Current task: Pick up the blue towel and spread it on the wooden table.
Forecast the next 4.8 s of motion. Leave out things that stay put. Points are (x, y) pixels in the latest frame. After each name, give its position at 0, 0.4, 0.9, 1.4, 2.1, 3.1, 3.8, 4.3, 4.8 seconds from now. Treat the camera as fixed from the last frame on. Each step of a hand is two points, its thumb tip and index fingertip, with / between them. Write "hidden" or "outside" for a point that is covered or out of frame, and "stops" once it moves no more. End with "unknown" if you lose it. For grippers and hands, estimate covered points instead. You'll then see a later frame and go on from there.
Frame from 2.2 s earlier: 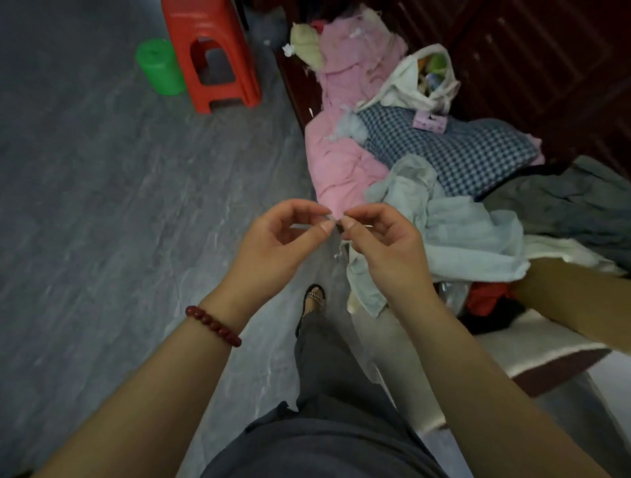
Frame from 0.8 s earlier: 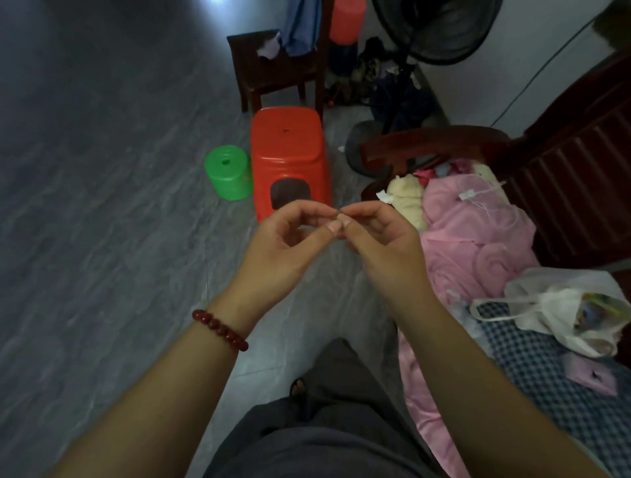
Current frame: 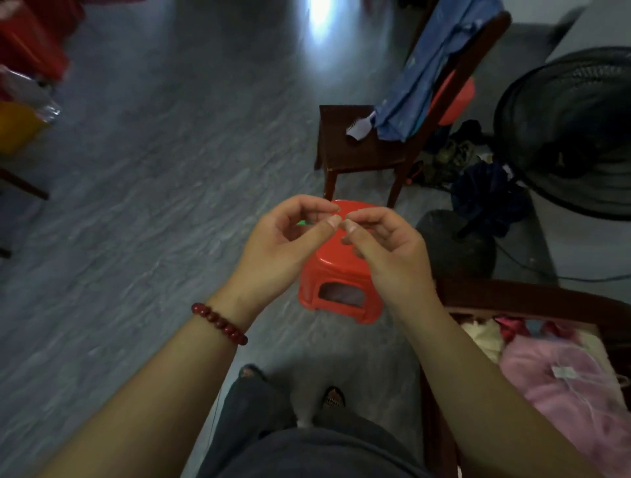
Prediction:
blue plaid towel: (430, 64) (430, 64) (430, 64) (430, 64) (430, 64) (430, 64) (430, 64) (451, 57) (452, 49)
left hand: (339, 219)/(343, 210) (235, 118)/(234, 108) (133, 28)/(135, 21) outside outside outside outside outside outside
right hand: (344, 224)/(348, 220) (246, 128)/(244, 119) (145, 38)/(140, 28) outside outside outside outside outside outside

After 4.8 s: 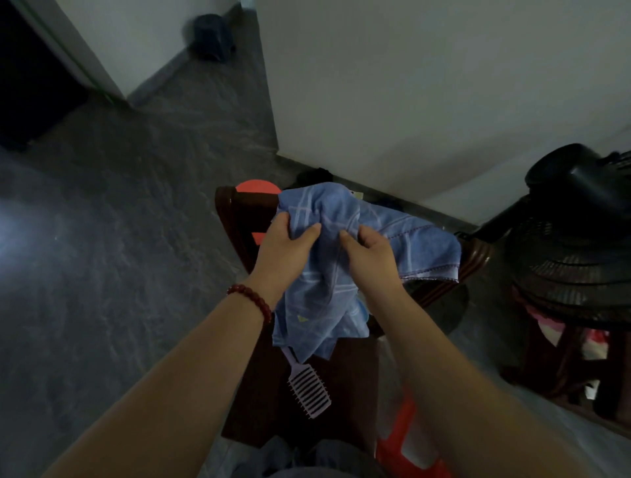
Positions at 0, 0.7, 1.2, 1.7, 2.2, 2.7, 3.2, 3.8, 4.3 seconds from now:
blue plaid towel: (333, 254) (332, 250) (308, 260) (242, 331) (207, 434) outside outside outside outside
left hand: (318, 224)/(312, 216) (316, 262)/(312, 255) (276, 336)/(273, 316) (176, 391)/(170, 351) outside outside outside unknown
right hand: (340, 231)/(337, 245) (318, 254)/(330, 254) (272, 299)/(284, 291) (168, 364)/(185, 356) outside/(135, 468) outside outside unknown

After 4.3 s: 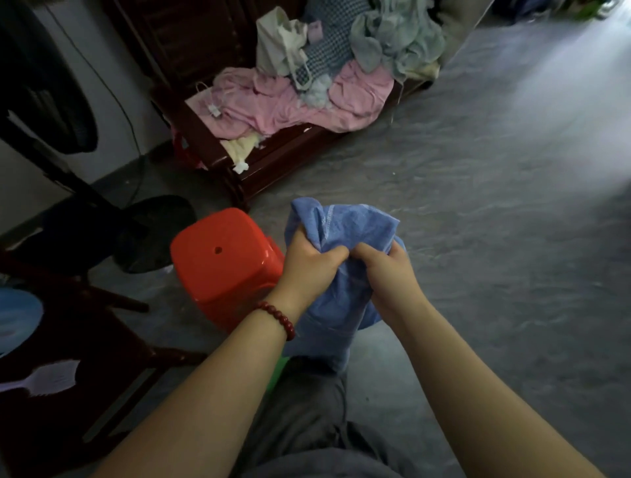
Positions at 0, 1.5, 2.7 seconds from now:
blue plaid towel: (340, 281) outside outside
left hand: (342, 246)/(335, 226) outside outside
right hand: (352, 250)/(348, 241) outside outside

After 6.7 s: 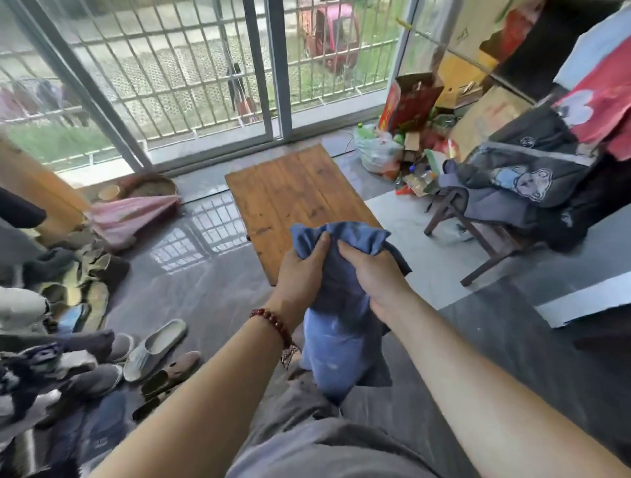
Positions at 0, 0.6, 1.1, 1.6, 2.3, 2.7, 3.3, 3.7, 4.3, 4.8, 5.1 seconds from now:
blue plaid towel: (340, 306) (330, 159) (342, 127) (347, 136) (359, 126) (350, 128) (363, 114) (365, 113) (348, 90) (355, 81) (355, 90)
left hand: (327, 231)/(334, 241) (328, 117)/(325, 115) (327, 86)/(323, 83) (328, 110)/(320, 109) (354, 112)/(343, 117) (323, 106)/(326, 94) (362, 66)/(350, 68) (353, 94)/(345, 81) (328, 53)/(329, 39) (353, 48)/(338, 9) (337, 49)/(329, 35)

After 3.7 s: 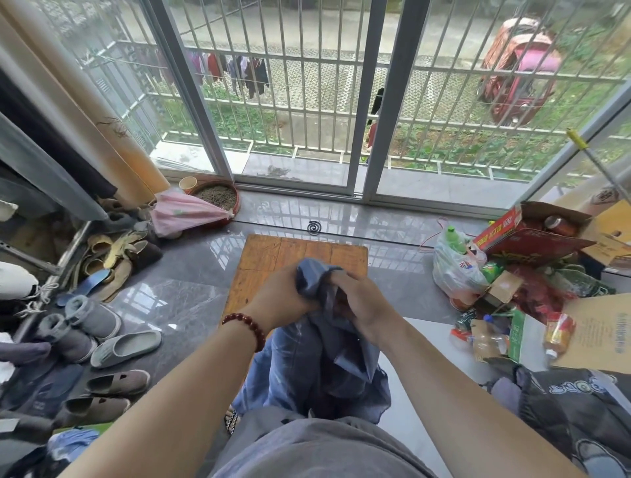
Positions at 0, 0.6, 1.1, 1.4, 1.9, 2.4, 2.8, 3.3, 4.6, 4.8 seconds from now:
blue plaid towel: (314, 350) (299, 309) (305, 312) (303, 320) (295, 316) (295, 328) (297, 314) (294, 327) (300, 309) (297, 323)
left hand: (322, 303)/(324, 277) (301, 241)/(303, 229) (325, 263)/(331, 197) (314, 244)/(313, 219) (303, 246)/(293, 235) (305, 265)/(314, 251) (289, 234)/(297, 233) (298, 260)/(321, 239) (290, 241)/(293, 242) (334, 284)/(324, 265)
right hand: (323, 279)/(320, 285) (329, 245)/(333, 260) (326, 229)/(323, 237) (317, 244)/(313, 244) (337, 255)/(327, 256) (326, 261)/(318, 263) (341, 269)/(335, 273) (328, 252)/(326, 236) (334, 278)/(332, 285) (325, 279)/(322, 282)

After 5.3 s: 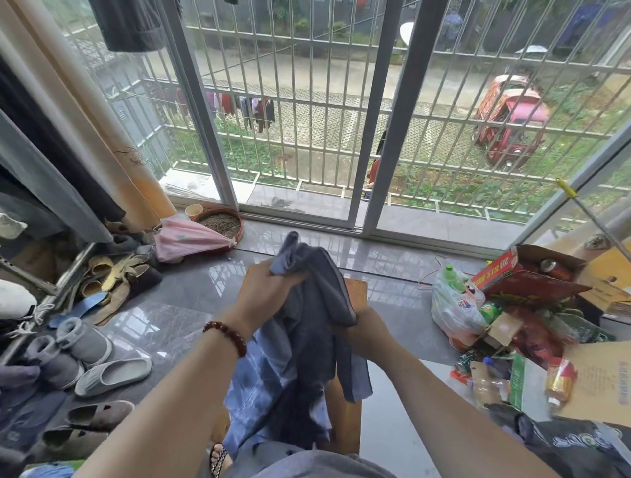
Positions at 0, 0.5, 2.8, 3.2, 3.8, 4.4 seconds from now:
blue plaid towel: (296, 345) (298, 365) hidden (236, 320) (252, 324) (247, 330)
left hand: (309, 269)/(300, 277) (325, 332)/(314, 315) unknown
right hand: (335, 326)/(335, 334) (323, 299)/(306, 297) unknown

